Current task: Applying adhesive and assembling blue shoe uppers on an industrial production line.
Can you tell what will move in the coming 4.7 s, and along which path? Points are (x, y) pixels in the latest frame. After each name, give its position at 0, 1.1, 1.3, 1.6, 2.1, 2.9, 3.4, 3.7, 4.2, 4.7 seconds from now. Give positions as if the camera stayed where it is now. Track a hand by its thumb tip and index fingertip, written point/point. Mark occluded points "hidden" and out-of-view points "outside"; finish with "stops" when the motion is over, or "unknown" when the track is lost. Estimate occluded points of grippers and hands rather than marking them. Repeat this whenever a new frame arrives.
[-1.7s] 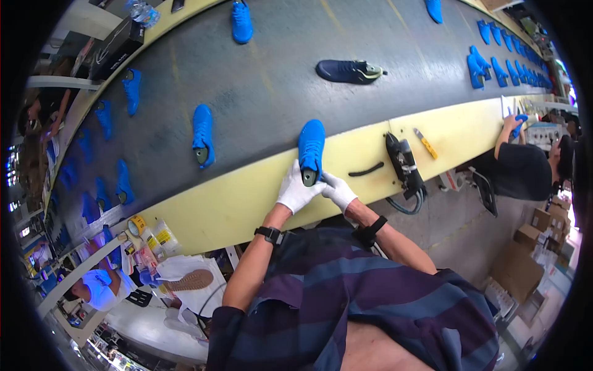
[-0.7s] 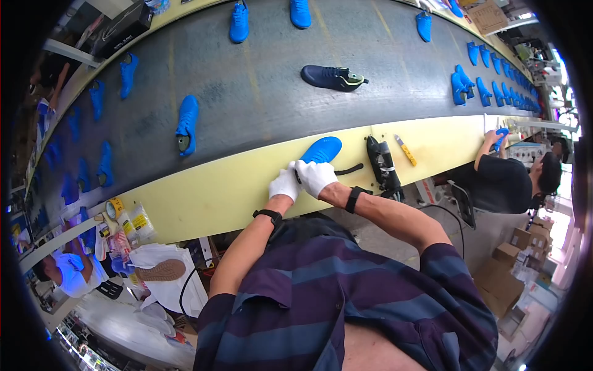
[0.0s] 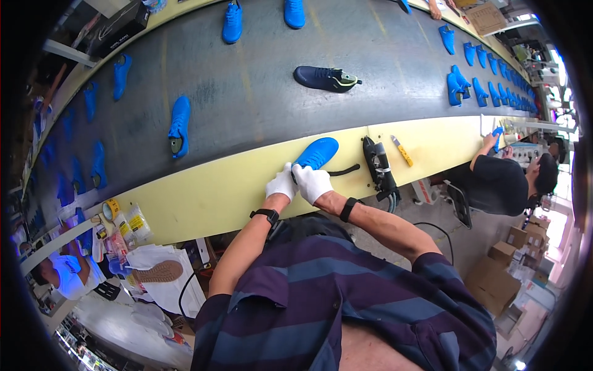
blue sneaker on a green last: (314, 157) (314, 164) (316, 168) (325, 168) (340, 160) (312, 157) (310, 162) (305, 162) stops
black handheld iron with hose: (378, 165) (378, 165) (378, 165) (378, 165) (378, 165) (378, 165) (375, 166) (341, 177) (332, 174) (345, 175)
left hand: (295, 176)/(289, 170) (299, 162)/(293, 167) (304, 164)/(302, 178) (307, 164)/(316, 176) (321, 176)/(317, 154) (304, 162)/(299, 155) (307, 175)/(300, 174) (277, 180)/(274, 176) (246, 183)/(246, 182) (251, 185)/(250, 184)
right hand: (301, 177)/(300, 171) (312, 180)/(308, 178) (318, 183)/(312, 181) (328, 184)/(321, 187) (335, 187)/(324, 185) (326, 184)/(322, 181) (363, 151)/(369, 148) (320, 173)/(329, 169) (313, 168)/(324, 169) (325, 172)/(337, 173)

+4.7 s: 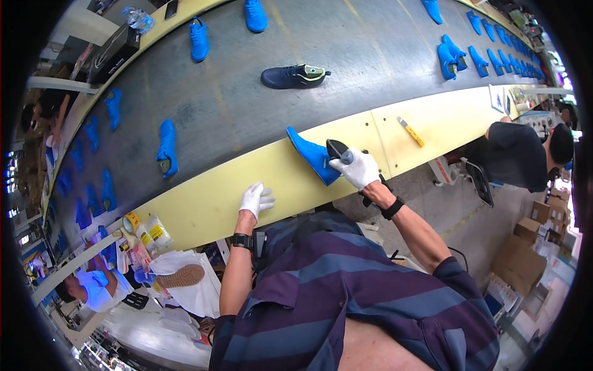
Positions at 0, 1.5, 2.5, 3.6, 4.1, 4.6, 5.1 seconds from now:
blue sneaker on a green last: (313, 156) (313, 156) (319, 154) (349, 123) (361, 127) (317, 154) (313, 168)
black handheld iron with hose: (352, 164) (344, 171) (400, 133) (406, 136) stops
left hand: (261, 184)/(262, 183) (267, 184)/(266, 183) (329, 166)/(318, 165) (342, 167)/(327, 126) (346, 158)/(330, 123) (289, 131)/(320, 141) (296, 155)/(318, 161)
right hand: (331, 163)/(344, 163) (321, 169)/(333, 169) (376, 121)/(387, 115) (339, 145)/(347, 129) (359, 145)/(361, 127) (346, 159)/(343, 143) (357, 135)/(361, 133)

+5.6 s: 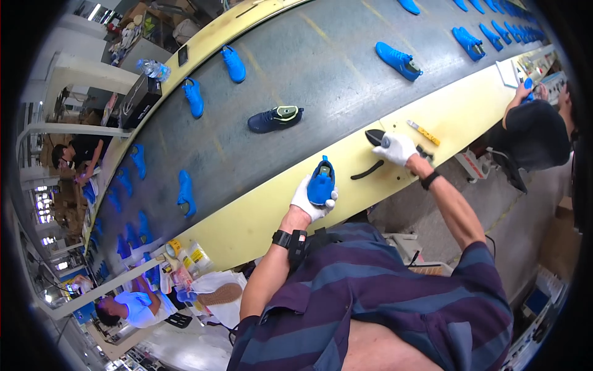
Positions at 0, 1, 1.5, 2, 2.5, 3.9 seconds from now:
blue sneaker on a green last: (322, 182) (279, 175) (286, 175) (297, 169) (316, 171) (319, 185)
left hand: (310, 175)/(331, 175) (263, 184)/(311, 175) (266, 184)/(317, 177) (269, 189)/(315, 181) (325, 205)/(325, 174) (318, 206)/(310, 203)
right hand: (375, 150)/(386, 146) (373, 141)/(383, 137) (372, 140)/(382, 137) (373, 141)/(383, 136) (332, 164)/(324, 153) (363, 184)/(363, 181)

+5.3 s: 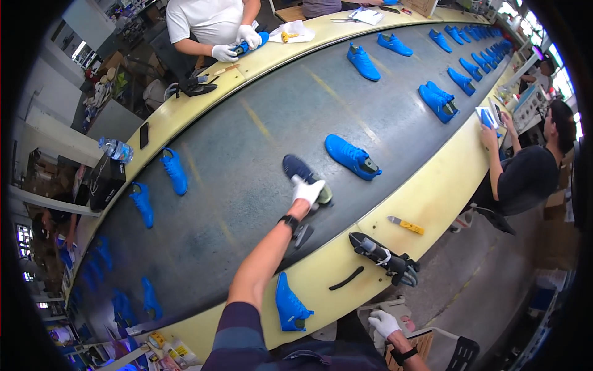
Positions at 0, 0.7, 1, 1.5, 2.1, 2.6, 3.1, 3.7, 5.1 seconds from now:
navy sneaker with light green lining: (305, 178) (318, 161) stops
left hand: (325, 182)/(298, 178) (263, 330)/(258, 324) (279, 366)/(280, 359) outside outside outside outside outside outside
right hand: (370, 319)/(373, 314) (380, 294)/(381, 287) (366, 280)/(363, 273) (331, 327)/(330, 320) (286, 347)/(285, 340) outside outside outside outside

